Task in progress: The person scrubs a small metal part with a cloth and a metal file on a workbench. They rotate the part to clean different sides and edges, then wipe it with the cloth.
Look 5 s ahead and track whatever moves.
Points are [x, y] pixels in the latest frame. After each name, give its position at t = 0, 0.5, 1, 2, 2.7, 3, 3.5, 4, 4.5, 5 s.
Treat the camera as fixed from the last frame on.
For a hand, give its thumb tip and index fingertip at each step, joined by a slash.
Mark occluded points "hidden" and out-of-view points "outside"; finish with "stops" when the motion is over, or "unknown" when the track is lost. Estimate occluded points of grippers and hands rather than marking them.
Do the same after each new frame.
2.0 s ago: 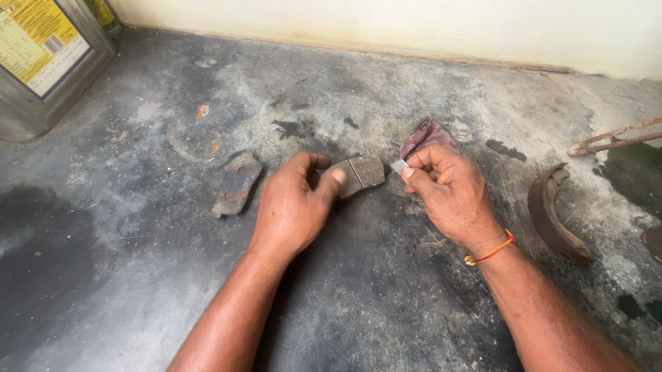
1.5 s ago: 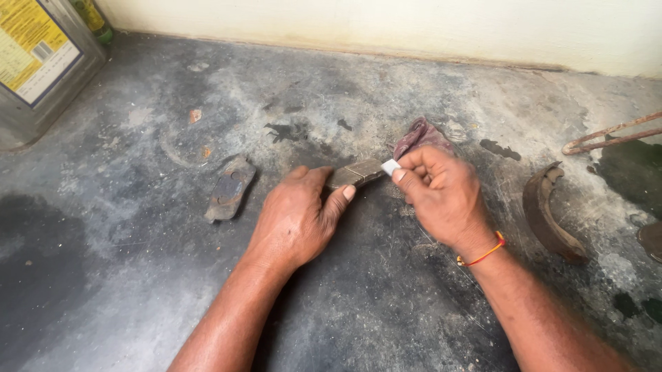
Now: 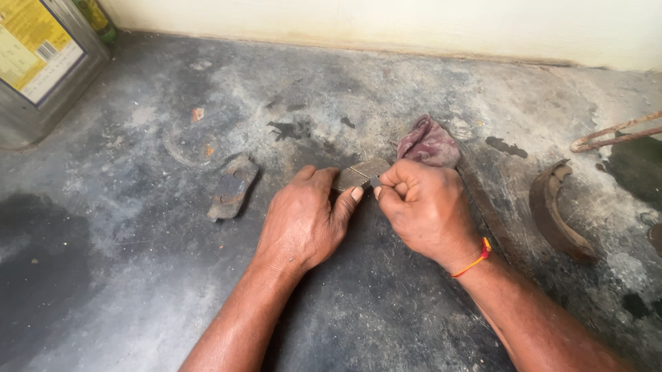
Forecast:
small flat metal file blade: [376, 184] [384, 172] [377, 178] [373, 184] [373, 183] [375, 184] [374, 186] [393, 197] [377, 171] [374, 178]
left hand: [362, 190]/[334, 174] [361, 193]/[333, 180] [360, 188]/[334, 178] [362, 199]/[333, 178] [363, 197]/[335, 180] [364, 197]/[334, 179] [361, 198]/[333, 178] [359, 208]/[333, 173] [359, 217]/[349, 171] [362, 218]/[350, 174]
right hand: [379, 185]/[384, 182] [390, 174]/[395, 173] [383, 180]/[387, 175] [379, 185]/[381, 184] [378, 184]/[384, 186] [381, 188]/[385, 188] [379, 189]/[385, 188] [388, 191]/[385, 192] [383, 171]/[387, 167] [379, 184]/[385, 184]

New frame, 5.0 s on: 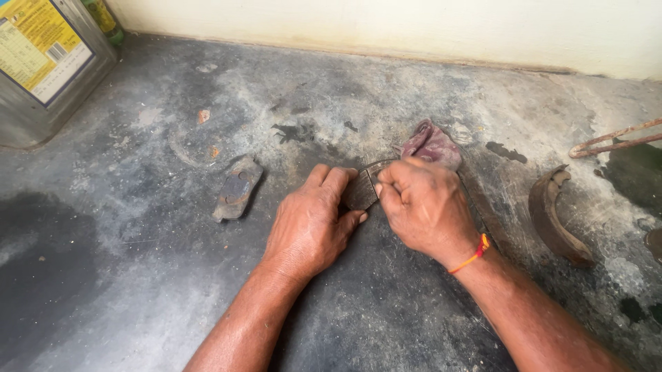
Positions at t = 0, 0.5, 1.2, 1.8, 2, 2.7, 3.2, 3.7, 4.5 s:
small flat metal file blade: [376, 180] [380, 174] [381, 202] [379, 173] [377, 175] [387, 177] [386, 172] [382, 181] [385, 171]
left hand: [364, 219]/[353, 175] [360, 215]/[354, 173] [361, 216]/[355, 175] [363, 217]/[357, 173] [362, 216]/[356, 174] [369, 212]/[357, 164] stops
right hand: [382, 185]/[387, 185] [386, 174]/[392, 172] [383, 204]/[389, 205] [383, 173]/[387, 170] [379, 176]/[384, 176] [398, 176]/[398, 172] [391, 171]/[395, 167] [390, 182]/[393, 182] [390, 171]/[395, 169]

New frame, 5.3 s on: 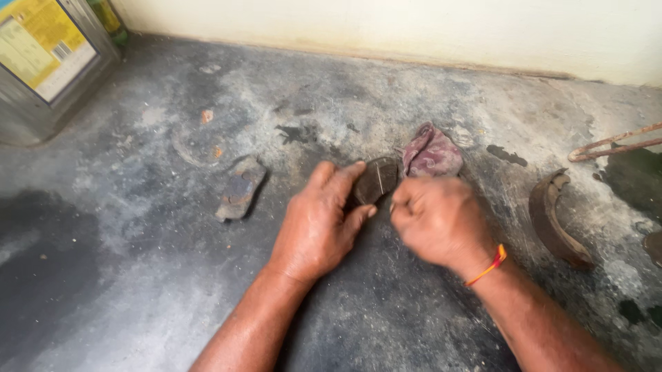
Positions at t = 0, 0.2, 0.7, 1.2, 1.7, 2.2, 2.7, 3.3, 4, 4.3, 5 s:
grooved brake pad: [376, 180] [373, 175] [370, 176] [362, 188] [359, 193] [355, 192] [366, 188] [367, 189] [370, 188] [369, 188] [365, 192]
small flat metal file blade: [392, 202] [405, 184] [404, 181] [426, 160] [386, 188] [386, 183] [385, 179] [375, 176] [379, 206] [389, 178] [372, 178]
left hand: [375, 210]/[362, 164] [363, 202]/[351, 160] [363, 204]/[345, 165] [343, 209]/[342, 166] [337, 195]/[326, 160] [350, 217]/[328, 173] [360, 217]/[344, 174] [364, 223]/[349, 182] [365, 219]/[349, 181] [368, 220]/[351, 176] [366, 223]/[355, 179]
right hand: [400, 209]/[404, 214] [412, 184]/[415, 188] [406, 183]/[411, 183] [429, 162]/[430, 163] [390, 186]/[391, 193] [391, 183]/[393, 187] [389, 176]/[391, 173] [378, 173]/[384, 173] [381, 208]/[385, 208] [394, 177]/[400, 178] [376, 176]/[385, 178]

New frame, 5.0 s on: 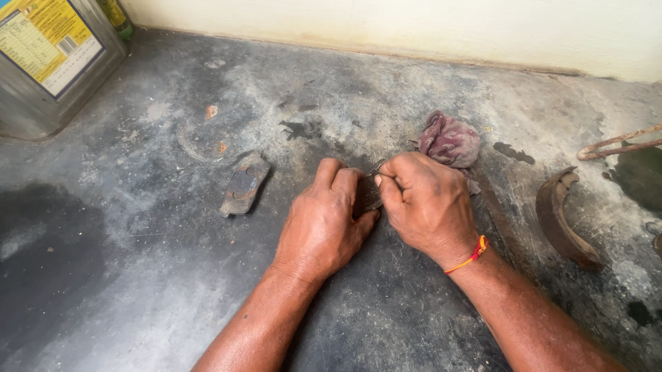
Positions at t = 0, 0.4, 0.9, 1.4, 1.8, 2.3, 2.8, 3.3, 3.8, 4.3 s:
grooved brake pad: [369, 189] [371, 187] [372, 182] [373, 188] [371, 189] [370, 187] [362, 181] [363, 177] [304, 139] [308, 135]
small flat metal file blade: [376, 176] [379, 185] [413, 167] [414, 167] [415, 166] [420, 164] [421, 163] [420, 165] [417, 172] [427, 166]
left hand: [371, 221]/[360, 176] [370, 220]/[359, 177] [368, 211]/[349, 167] [356, 207]/[363, 176] [348, 204]/[369, 174] [355, 188]/[364, 178] [345, 187]/[353, 176] [348, 181]/[352, 172] [289, 150]/[282, 135] [289, 145]/[284, 129]
right hand: [381, 173]/[389, 176] [386, 186]/[392, 187] [416, 166]/[418, 168] [413, 168]/[416, 157] [416, 169]/[419, 157] [420, 164]/[422, 152] [421, 164]/[424, 152] [418, 164]/[421, 152] [415, 170]/[421, 143] [422, 156]/[429, 127]

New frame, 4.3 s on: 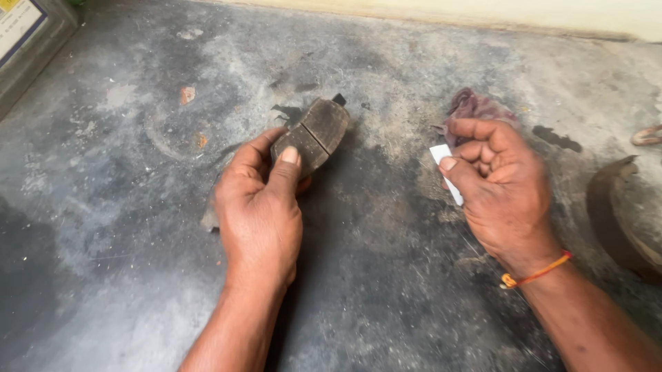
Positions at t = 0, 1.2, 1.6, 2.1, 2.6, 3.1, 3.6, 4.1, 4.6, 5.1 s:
grooved brake pad: [312, 138] [375, 196] [382, 208] [394, 210] [392, 212] [389, 213] [388, 209] [387, 209] [385, 206] [384, 203]
small flat metal file blade: [447, 172] [417, 200] [408, 195] [413, 181] [414, 178] [412, 178] [415, 199] [416, 195] [414, 182] [408, 180]
left hand: [290, 151]/[284, 131] [347, 185]/[349, 173] [373, 199]/[364, 174] [379, 218]/[370, 181] [378, 219]/[368, 175] [380, 219]/[366, 169] [379, 217]/[360, 167] [376, 213]/[356, 165] [374, 211]/[354, 166] [370, 211]/[352, 165]
right hand: [442, 160]/[451, 127] [420, 190]/[410, 173] [406, 194]/[412, 155] [416, 181]/[431, 156] [413, 177]/[420, 183] [401, 182]/[411, 195] [405, 207]/[417, 223] [401, 199]/[413, 214] [402, 187]/[405, 203] [392, 184]/[394, 194]

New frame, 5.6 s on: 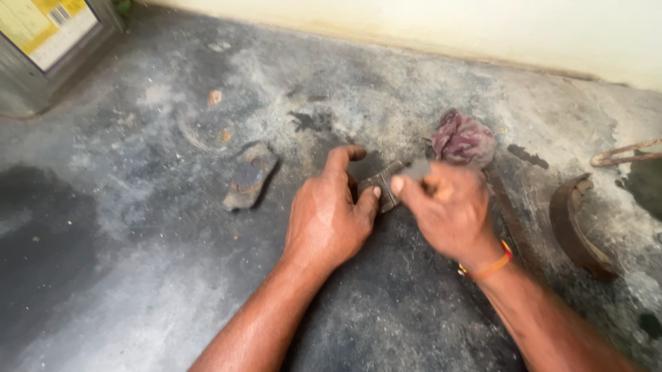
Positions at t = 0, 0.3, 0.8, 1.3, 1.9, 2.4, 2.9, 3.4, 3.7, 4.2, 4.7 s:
grooved brake pad: [385, 189] [386, 186] [384, 183] [385, 182] [381, 179] [380, 180] [382, 181] [388, 180] [394, 178] stops
small flat metal file blade: [414, 173] [419, 165] [412, 183] [415, 183] [403, 175] [403, 173] [413, 183] [417, 185] [434, 178] [432, 178] [412, 186]
left hand: [371, 194]/[357, 151] [371, 194]/[355, 151] [370, 187]/[352, 148] [371, 191]/[353, 149] [376, 190]/[358, 152] [373, 191]/[356, 153] [372, 190]/[356, 154] [375, 194]/[360, 149] [384, 203]/[374, 141] stops
right hand: [398, 177]/[404, 198] [405, 168]/[405, 175] [401, 189]/[418, 209] [398, 187]/[410, 194] [389, 175]/[397, 179] [388, 173]/[394, 176] [399, 184]/[411, 197] [403, 191]/[421, 205] [419, 180]/[421, 182] [416, 181]/[419, 184] [400, 190]/[421, 208]

